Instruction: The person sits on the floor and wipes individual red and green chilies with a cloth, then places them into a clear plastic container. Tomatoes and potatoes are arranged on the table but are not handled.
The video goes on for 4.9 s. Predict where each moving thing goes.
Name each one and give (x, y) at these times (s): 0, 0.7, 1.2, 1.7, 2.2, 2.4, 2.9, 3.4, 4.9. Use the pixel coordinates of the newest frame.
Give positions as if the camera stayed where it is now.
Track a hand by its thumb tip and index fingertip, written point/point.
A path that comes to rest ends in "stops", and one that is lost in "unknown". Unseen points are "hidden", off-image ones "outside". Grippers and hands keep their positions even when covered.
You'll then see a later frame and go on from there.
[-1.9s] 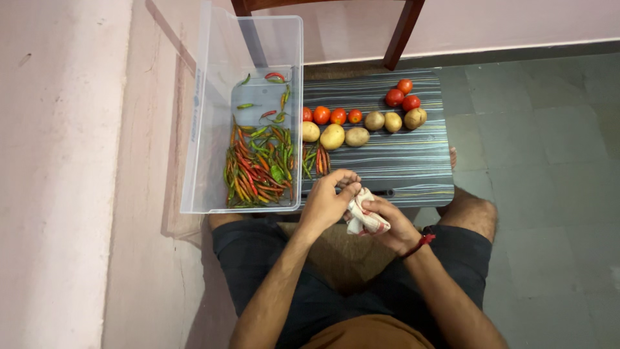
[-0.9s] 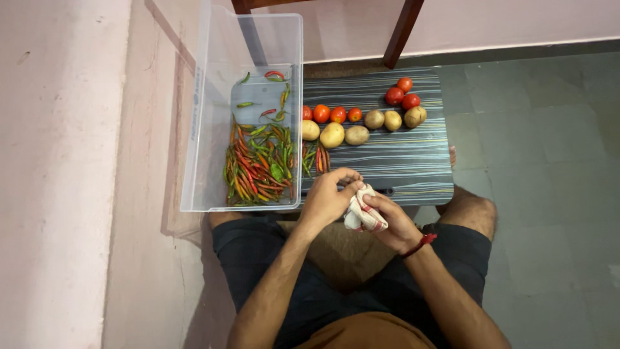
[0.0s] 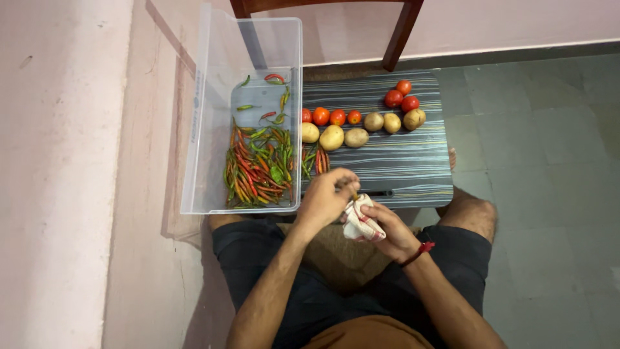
white cloth with red stripes: (362, 219) (361, 219) (360, 219) (361, 221) (360, 222) (361, 216) (362, 220) (360, 217) (365, 241)
yellow-orange chili: (356, 198) hidden hidden (354, 195) (351, 193) (351, 194) (353, 196) (351, 194) (339, 170)
left hand: (358, 185)/(356, 181) (357, 186)/(357, 184) (357, 183)/(356, 181) (357, 182)/(356, 178) (353, 180)/(352, 177) (357, 188)/(357, 186) (356, 186)/(355, 183) (355, 182)/(354, 177) (345, 147)/(345, 140)
right hand: (365, 206)/(350, 208) (364, 203)/(347, 204) (364, 204)/(347, 206) (364, 205)/(347, 210) (362, 205)/(344, 209) (365, 198)/(348, 199) (363, 205)/(346, 209) (363, 202)/(347, 204) (366, 224)/(352, 228)

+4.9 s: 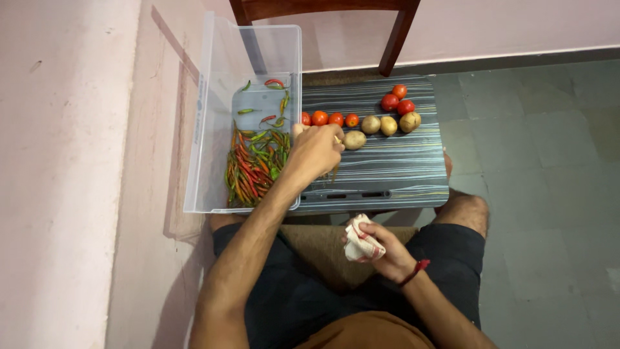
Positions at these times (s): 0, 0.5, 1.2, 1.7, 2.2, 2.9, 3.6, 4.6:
white cloth with red stripes: (362, 240) (362, 248) (364, 251) (360, 252) (361, 251) (362, 252) (373, 195) (370, 206)
yellow-orange chili: (335, 171) (330, 167) (324, 163) stops
green chili: hidden hidden hidden hidden hidden hidden (363, 182) (378, 186)
left hand: (341, 148)/(340, 141) (325, 145)/(325, 146) (325, 118)/(330, 112) (244, 151)/(245, 146) (256, 148)/(254, 150) (252, 132)/(250, 128) (361, 194)/(360, 182) (356, 206)/(359, 196)
right hand: (363, 224)/(350, 228) (364, 232)/(351, 234) (365, 235)/(352, 239) (361, 236)/(350, 240) (362, 236)/(351, 240) (363, 235)/(348, 241) (381, 191)/(361, 178) (373, 198)/(366, 185)

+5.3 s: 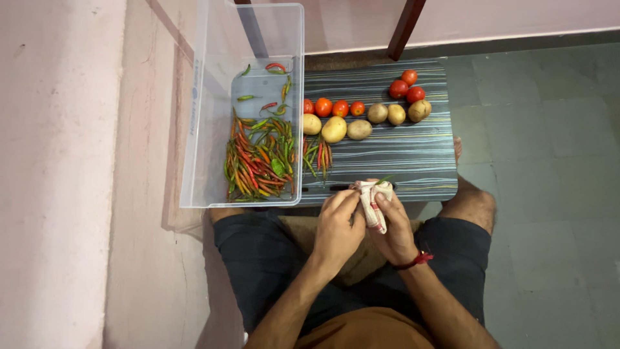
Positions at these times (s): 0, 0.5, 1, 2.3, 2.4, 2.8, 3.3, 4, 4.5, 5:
white cloth with red stripes: (374, 203) (379, 197) (385, 190) (372, 202) (371, 202) (365, 190) (360, 176) (363, 184) stops
green chili: (383, 180) hidden hidden (377, 181) hidden hidden hidden hidden (358, 202) (349, 192)
left hand: (361, 204)/(361, 191) (369, 211)/(369, 197) (373, 218)/(371, 206) (364, 216)/(362, 202) (363, 216)/(361, 201) (357, 208)/(354, 196) (355, 202)/(352, 191) (359, 202)/(350, 188) (359, 207)/(353, 197) (361, 211)/(356, 200)
right hand: (380, 196)/(368, 183) (387, 184)/(366, 177) (399, 177)/(382, 170) (380, 189)/(361, 184) (378, 189)/(361, 184) (374, 175)/(351, 175) (369, 160)/(347, 161) (372, 168)/(351, 169) stops

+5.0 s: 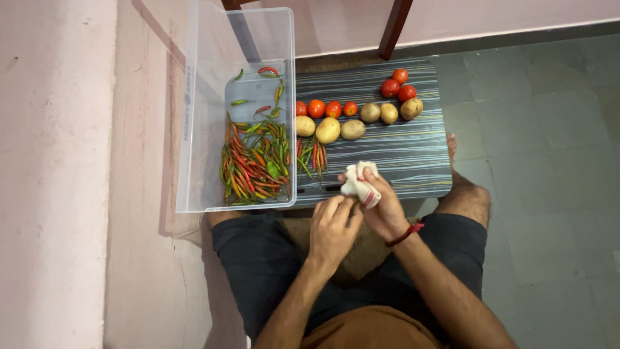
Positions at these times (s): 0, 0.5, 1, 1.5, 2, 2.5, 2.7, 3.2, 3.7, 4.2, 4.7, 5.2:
white cloth with red stripes: (361, 183) (363, 185) (402, 185) (389, 204) (382, 208) (379, 211) (378, 213) (382, 217) (381, 219) (379, 220) (378, 221) (373, 198)
green chili: (346, 191) (338, 184) (332, 178) (321, 167) (309, 155) stops
orange-red chili: hidden hidden hidden hidden hidden hidden hidden hidden hidden hidden (254, 128) (356, 167)
left hand: (358, 210)/(353, 199) (359, 210)/(354, 200) (330, 187)/(331, 184) (317, 162)/(310, 157) (350, 184)/(345, 173) (284, 147)/(289, 146) (254, 137)/(257, 128) (246, 153)/(246, 147) (253, 150)/(253, 151) (250, 151)/(248, 153) (253, 136)/(252, 131) (351, 181)/(349, 167)
right hand: (369, 167)/(352, 168) (371, 168)/(352, 168) (419, 169)/(402, 164) (401, 188)/(384, 185) (393, 191)/(377, 188) (389, 194)/(372, 193) (388, 197)/(373, 194) (393, 200)/(377, 198) (390, 202)/(374, 200) (388, 204)/(373, 202) (388, 203)/(372, 201) (397, 191)/(373, 175)

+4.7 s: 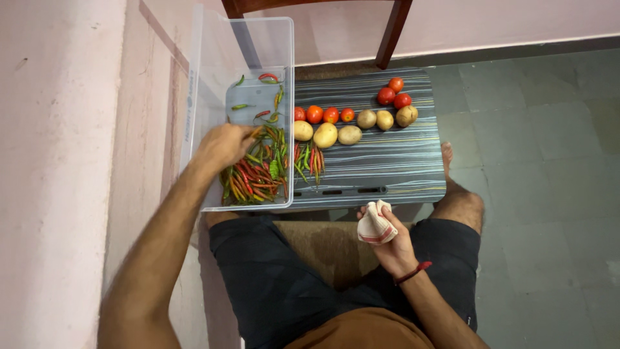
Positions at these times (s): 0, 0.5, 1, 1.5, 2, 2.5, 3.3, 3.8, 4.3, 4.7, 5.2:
white cloth with red stripes: (376, 224) (371, 201) (378, 199) (372, 204) (370, 207) (376, 203) (366, 208) (367, 205) (368, 197) stops
orange-red chili: (254, 133) (354, 170) (376, 180) (374, 181) (377, 183) (375, 183) (372, 184) (372, 180) hidden hidden hidden
left hand: (254, 140)/(252, 135) (349, 183)/(348, 170) (363, 213)/(368, 187) (359, 222)/(366, 202) (353, 218)/(360, 209) (355, 220)/(361, 211) (348, 216)/(356, 205) (350, 214)/(355, 204) (351, 210)/(356, 203) (358, 219)/(362, 211) (360, 223)/(364, 214)
right hand: (385, 207)/(370, 204) (394, 194)/(371, 179) (383, 195)/(366, 180) (382, 195)/(359, 184) (378, 194)/(357, 192) (388, 189)/(369, 186) (373, 194)/(350, 192) (375, 191)/(349, 191) (376, 181)/(352, 182) (383, 176)/(365, 175) (384, 181)/(364, 182)

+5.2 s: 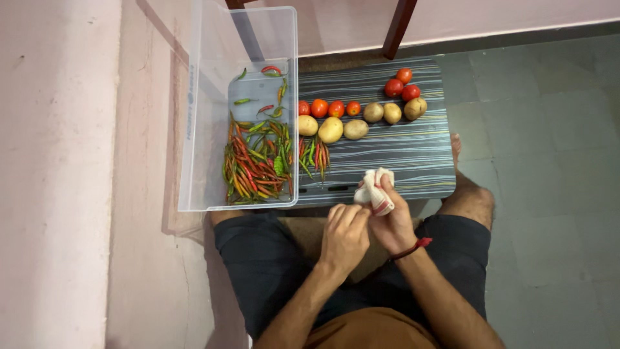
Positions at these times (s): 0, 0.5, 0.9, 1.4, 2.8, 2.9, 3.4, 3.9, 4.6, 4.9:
white cloth with red stripes: (375, 191) (373, 195) (377, 192) (378, 190) (370, 196) (373, 190) (371, 195) (362, 203) (374, 194) (368, 194)
left hand: (364, 218)/(367, 209) (362, 213)/(365, 208) (361, 211)/(364, 200) (363, 215)/(366, 204) (359, 214)/(363, 207) (365, 217)/(366, 210) (361, 205)/(366, 198) (353, 204)/(353, 195) (359, 209)/(366, 205) (357, 208)/(359, 200)
right hand: (388, 175)/(368, 177) (383, 182)/(362, 183) (391, 176)/(366, 176) (391, 174)/(369, 175) (378, 180)/(355, 181) (385, 173)/(363, 174) (381, 180)/(360, 179) (371, 191)/(352, 186) (386, 180)/(365, 182) (380, 186)/(365, 180)

